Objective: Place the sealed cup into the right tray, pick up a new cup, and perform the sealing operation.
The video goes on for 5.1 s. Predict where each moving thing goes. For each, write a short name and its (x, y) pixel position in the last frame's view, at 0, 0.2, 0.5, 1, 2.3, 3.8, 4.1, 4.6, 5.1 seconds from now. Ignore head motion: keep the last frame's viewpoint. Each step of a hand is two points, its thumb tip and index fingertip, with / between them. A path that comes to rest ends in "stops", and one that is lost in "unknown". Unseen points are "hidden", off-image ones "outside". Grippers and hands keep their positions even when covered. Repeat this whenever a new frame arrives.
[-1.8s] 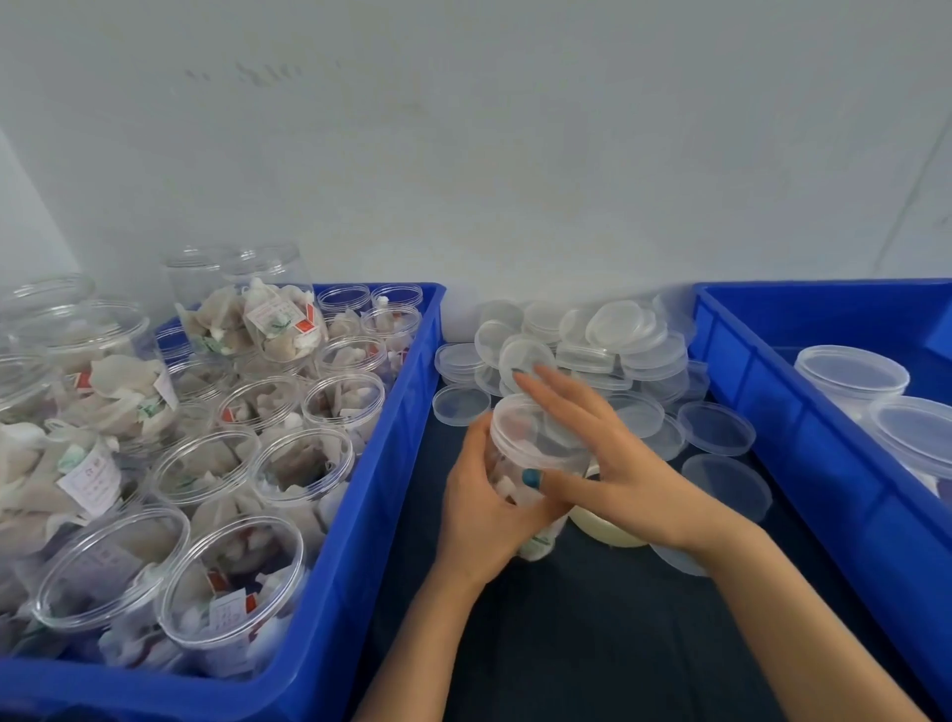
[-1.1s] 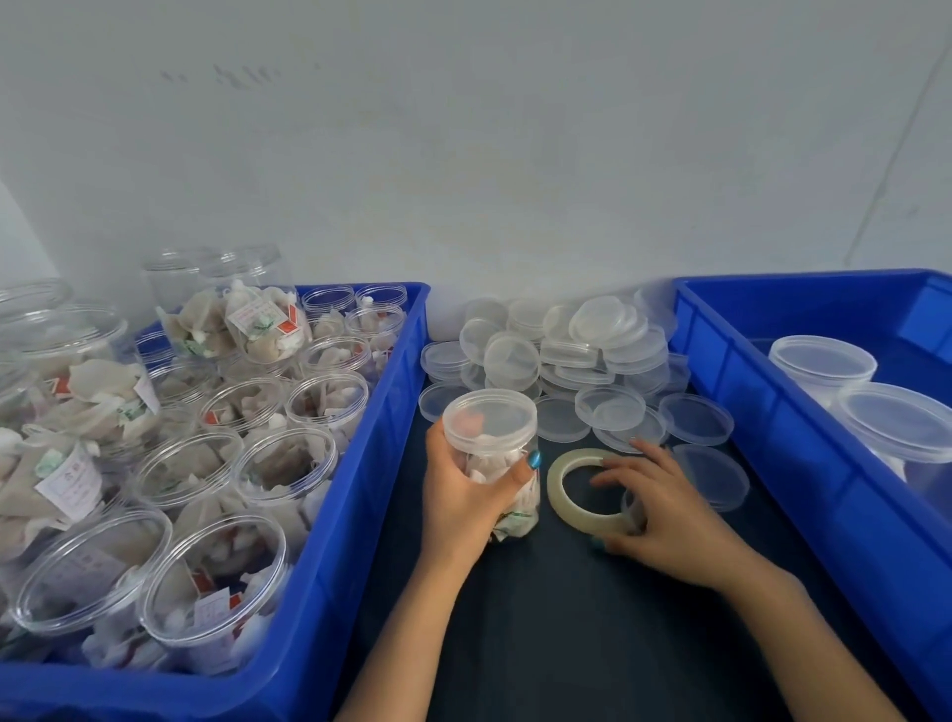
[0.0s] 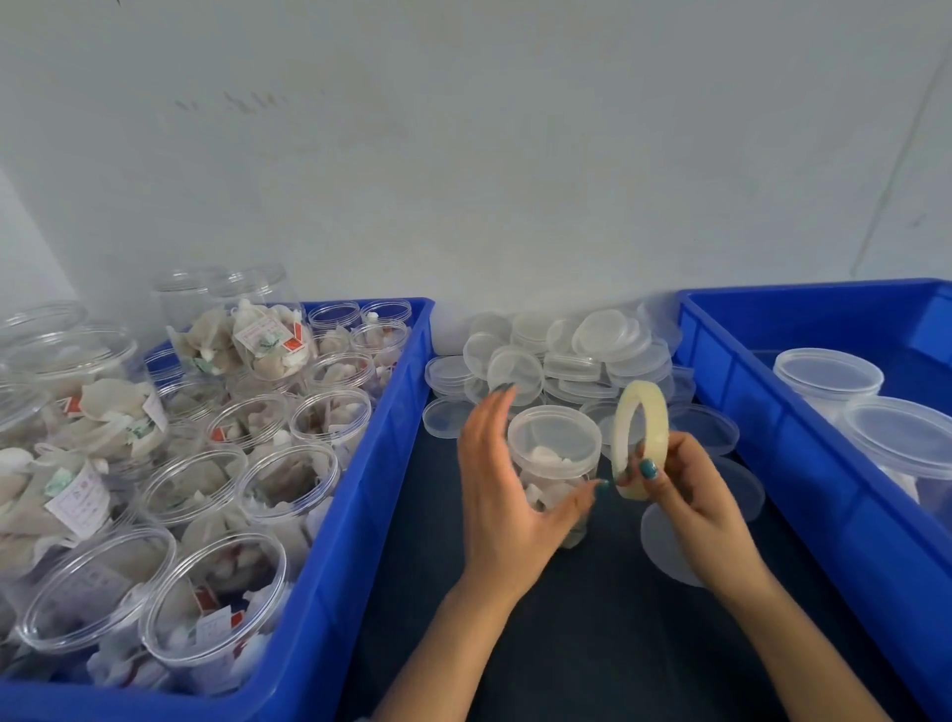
lidded clear cup of tea bags: (555, 473) (554, 473) (554, 473) (554, 473) (554, 473) (565, 479) (568, 495) (568, 497) (558, 504)
roll of clear tape: (640, 439) (642, 447) (633, 454) (659, 456) (682, 435) (666, 432) (653, 434) (652, 431) (643, 432)
left hand: (601, 472)/(519, 389) (632, 463)/(628, 420) (608, 458)/(608, 442) (642, 516)/(586, 451) (501, 453)/(497, 454) (608, 487)/(557, 379) (594, 505)/(575, 394) (630, 474)/(573, 408) (579, 499)/(565, 398)
right hand: (638, 469)/(629, 453) (621, 483)/(612, 468) (614, 507)/(596, 455) (634, 506)/(621, 461) (619, 452)/(668, 472) (640, 451)/(662, 458) (619, 458)/(640, 466) (649, 459)/(637, 463) (612, 465)/(634, 471)

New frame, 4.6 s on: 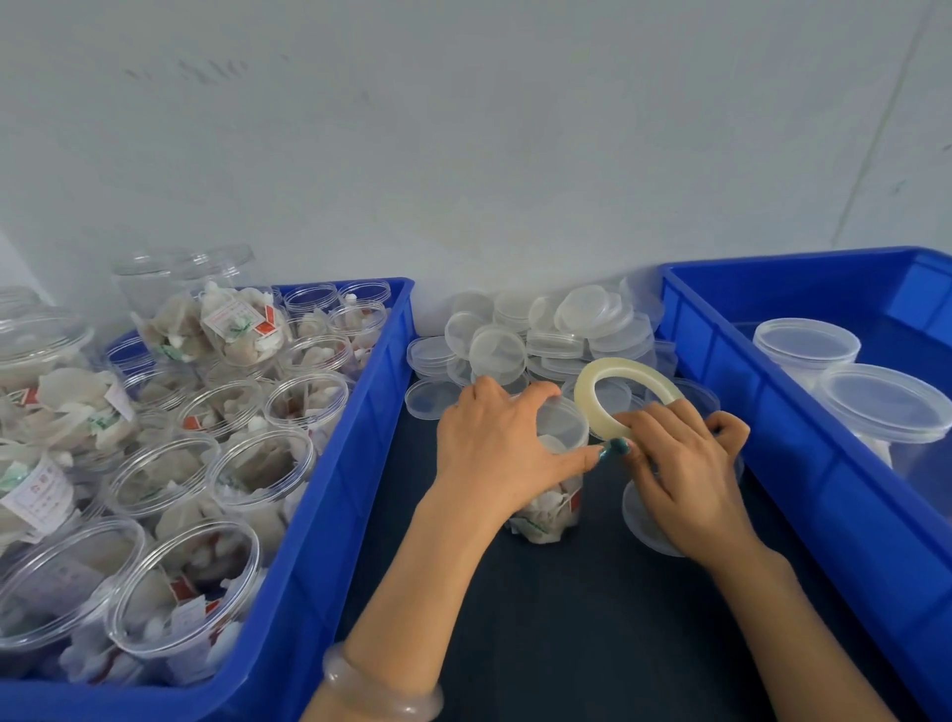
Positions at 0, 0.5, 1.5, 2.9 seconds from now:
lidded clear cup of tea bags: (547, 473) (537, 481) stops
roll of clear tape: (631, 405) (621, 406) (615, 412) (598, 401)
left hand: (609, 449)/(553, 385) (559, 475)/(545, 374) (599, 459)/(522, 367) (577, 450)/(552, 397)
right hand: (629, 433)/(617, 438) (592, 441)/(614, 446) (603, 444)/(612, 448) (589, 420)/(594, 443)

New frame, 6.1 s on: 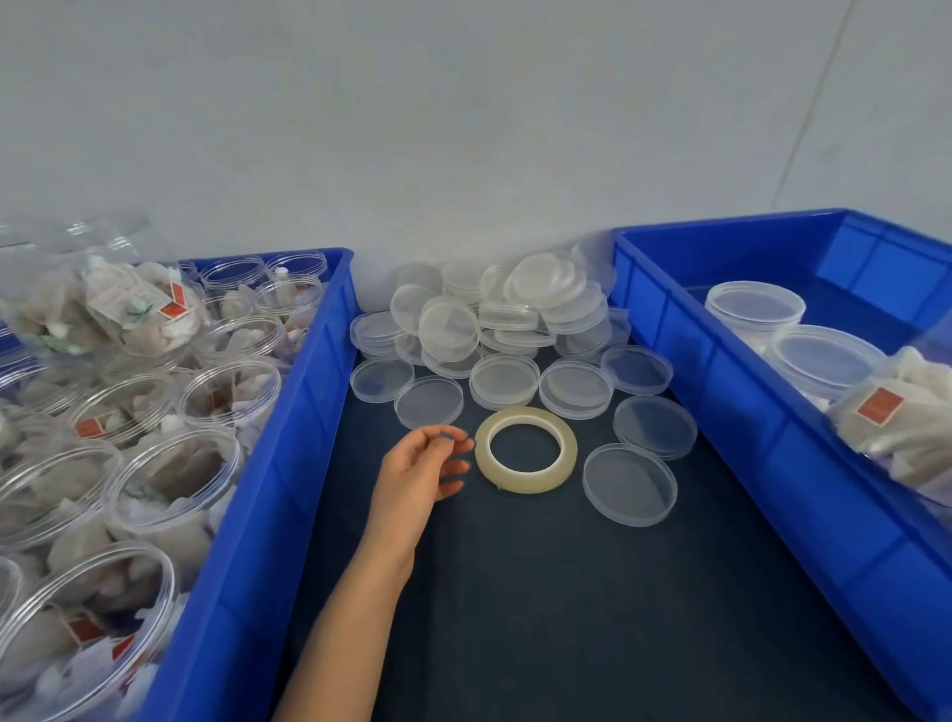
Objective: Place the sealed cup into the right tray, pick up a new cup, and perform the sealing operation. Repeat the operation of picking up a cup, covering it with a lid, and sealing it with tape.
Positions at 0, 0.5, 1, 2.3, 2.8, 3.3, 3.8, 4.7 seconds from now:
lidded clear cup of tea bags: hidden hidden (912, 393) (841, 408) stops
clear cup of tea bags: (134, 292) (134, 292) (134, 292) (134, 292) (134, 292) (133, 293) (372, 374) (429, 443)
left hand: (444, 439)/(463, 434) (451, 448)/(469, 443) (449, 450)/(468, 445) (411, 504)/(411, 466) (11, 412)/outside (116, 270)/(79, 229) (369, 347)/(363, 310) (470, 432)/(395, 367)

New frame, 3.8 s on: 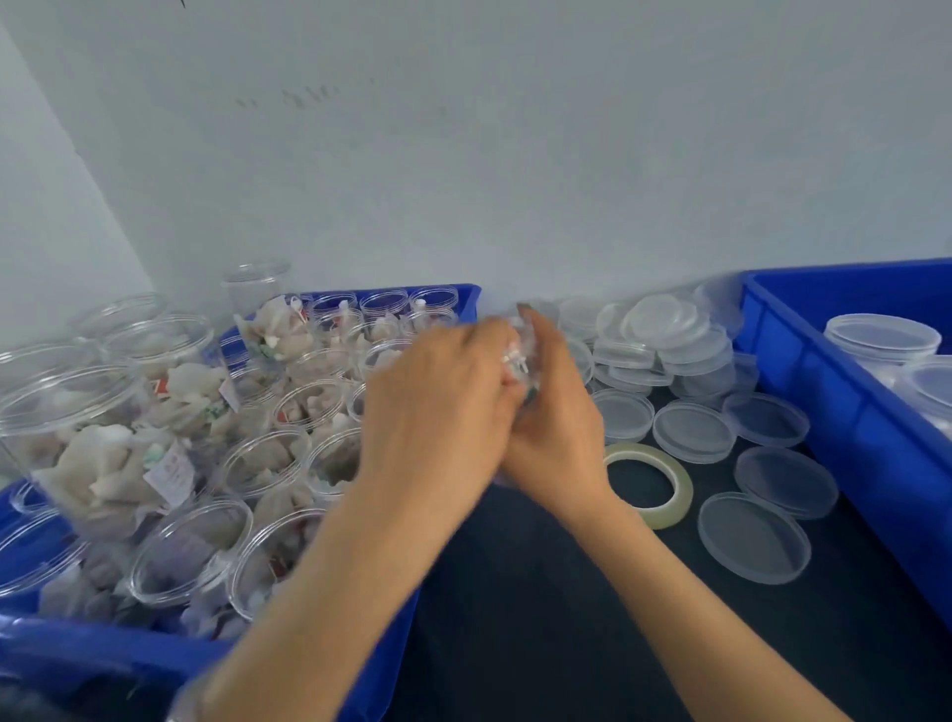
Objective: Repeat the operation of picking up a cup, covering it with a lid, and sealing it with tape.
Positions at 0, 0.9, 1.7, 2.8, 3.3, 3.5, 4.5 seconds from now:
roll of clear tape: (643, 484) (643, 484) (643, 484) (643, 484) (643, 484) (643, 484) (643, 455)
clear cup of tea bags: (509, 395) (546, 464) (545, 468) (562, 455) (585, 465) (575, 443) (557, 450)
translucent plastic lid: (620, 414) (613, 412) (542, 410) (577, 391) (609, 400) (599, 401) (554, 412)
left hand: (514, 371)/(512, 341) (588, 457)/(521, 391) (597, 455)/(493, 378) (592, 488)/(548, 424) (598, 466)/(572, 436) (613, 484)/(550, 410) (599, 473)/(529, 405)
right hand: (468, 409)/(527, 301) (637, 428)/(631, 420) (579, 378)/(556, 392) (559, 388)/(545, 366) (577, 399)/(559, 376) (576, 390)/(567, 367) (654, 468)/(658, 467)

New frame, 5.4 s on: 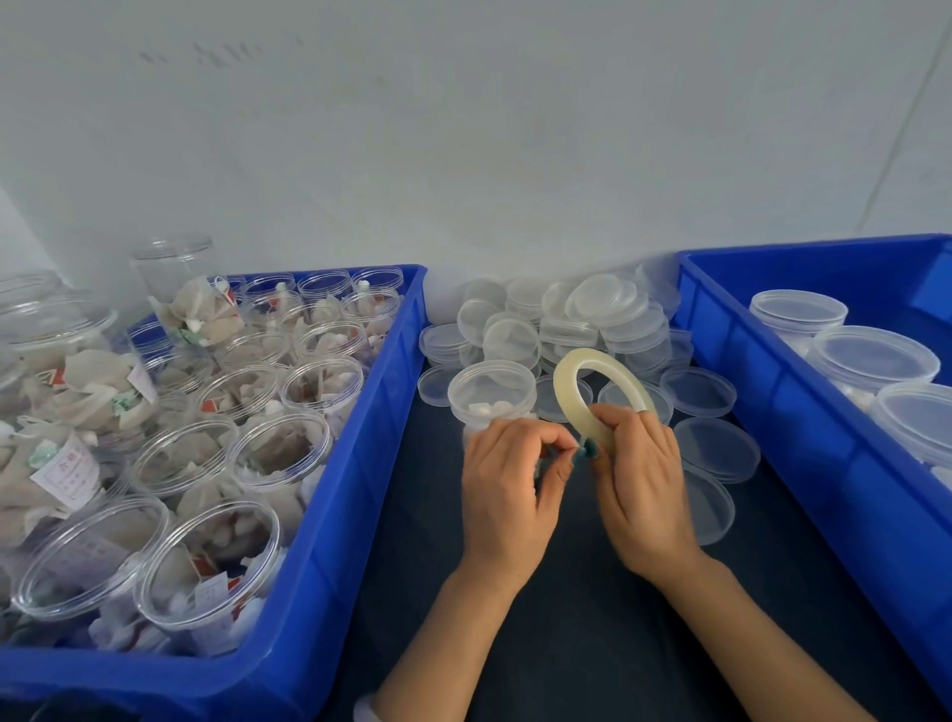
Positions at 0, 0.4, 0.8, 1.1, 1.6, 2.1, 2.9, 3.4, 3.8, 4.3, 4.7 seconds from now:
roll of clear tape: (602, 403) (602, 400) (604, 388) (633, 376) (610, 367) (593, 362) (602, 372) (626, 371) (614, 386) (633, 375) (617, 389)
clear cup of tea bags: (495, 423) (495, 423) (495, 423) (495, 423) (495, 423) (495, 423) (518, 426) (529, 430) (534, 435) (533, 441) (530, 447)
translucent plastic lid: (492, 390) (492, 390) (492, 390) (492, 390) (492, 390) (492, 390) (516, 386) (531, 392) (538, 392) (539, 398) (539, 401)
left hand: (571, 447)/(565, 438) (569, 443)/(550, 438) (518, 434)/(501, 446) (474, 434)/(458, 450) (441, 431)/(438, 447) (462, 414)/(435, 385) (565, 400)/(505, 346) (565, 430)/(515, 349) (584, 437)/(531, 358) (574, 433)/(542, 359) (596, 439)/(547, 368)
right hand: (599, 445)/(589, 419) (592, 451)/(585, 421) (583, 432)/(598, 419) (587, 407)/(633, 422) (551, 401)/(602, 412) (538, 397)/(586, 398) (572, 396)/(586, 401) (594, 398)/(619, 400) (585, 406)/(605, 416) (596, 408)/(623, 424) (587, 426)/(584, 405)

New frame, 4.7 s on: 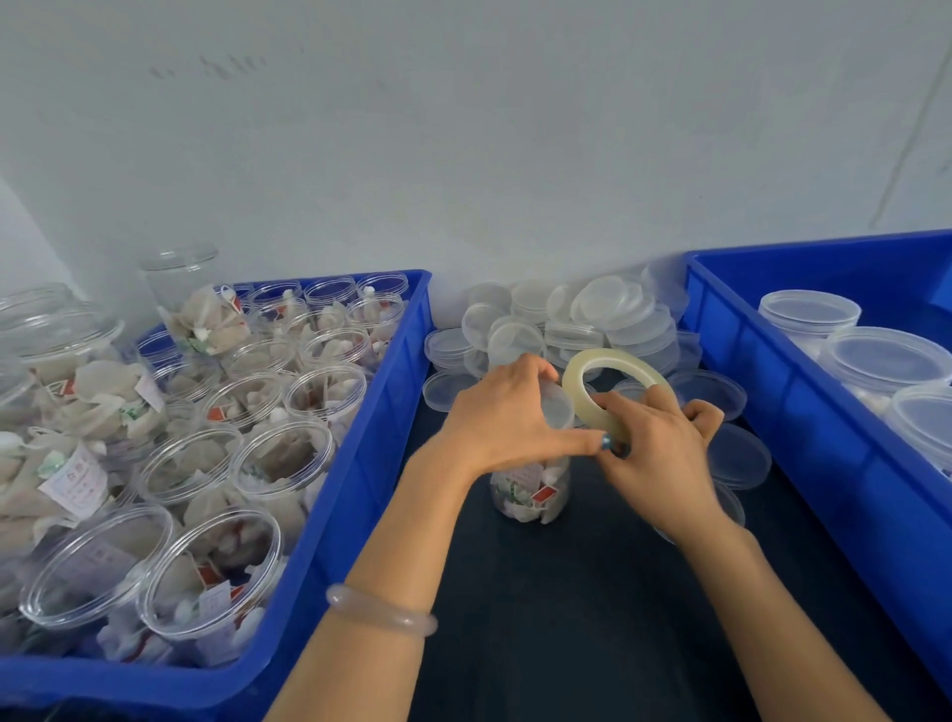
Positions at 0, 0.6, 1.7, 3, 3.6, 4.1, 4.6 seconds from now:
roll of clear tape: (619, 396) (613, 391) (608, 400) (609, 386) (601, 381) (575, 385) (582, 460)
clear cup of tea bags: (533, 454) (527, 458) (535, 467) (527, 471) (526, 474) (521, 488) (522, 485)
translucent plastic lid: (541, 408) (536, 413) (538, 417) (530, 429) (531, 429) (525, 439) (524, 445)
left hand: (600, 446)/(551, 373) (567, 451)/(552, 321) (600, 456)/(551, 387) (548, 472)/(545, 373) (570, 445)/(540, 358) (576, 450)/(560, 423) (495, 391)/(507, 387)
right hand: (591, 433)/(589, 411) (586, 429)/(601, 436) (589, 437)/(605, 442) (586, 432)/(596, 426) (590, 408)/(589, 429) (577, 395)/(580, 427) (554, 516)/(542, 402)

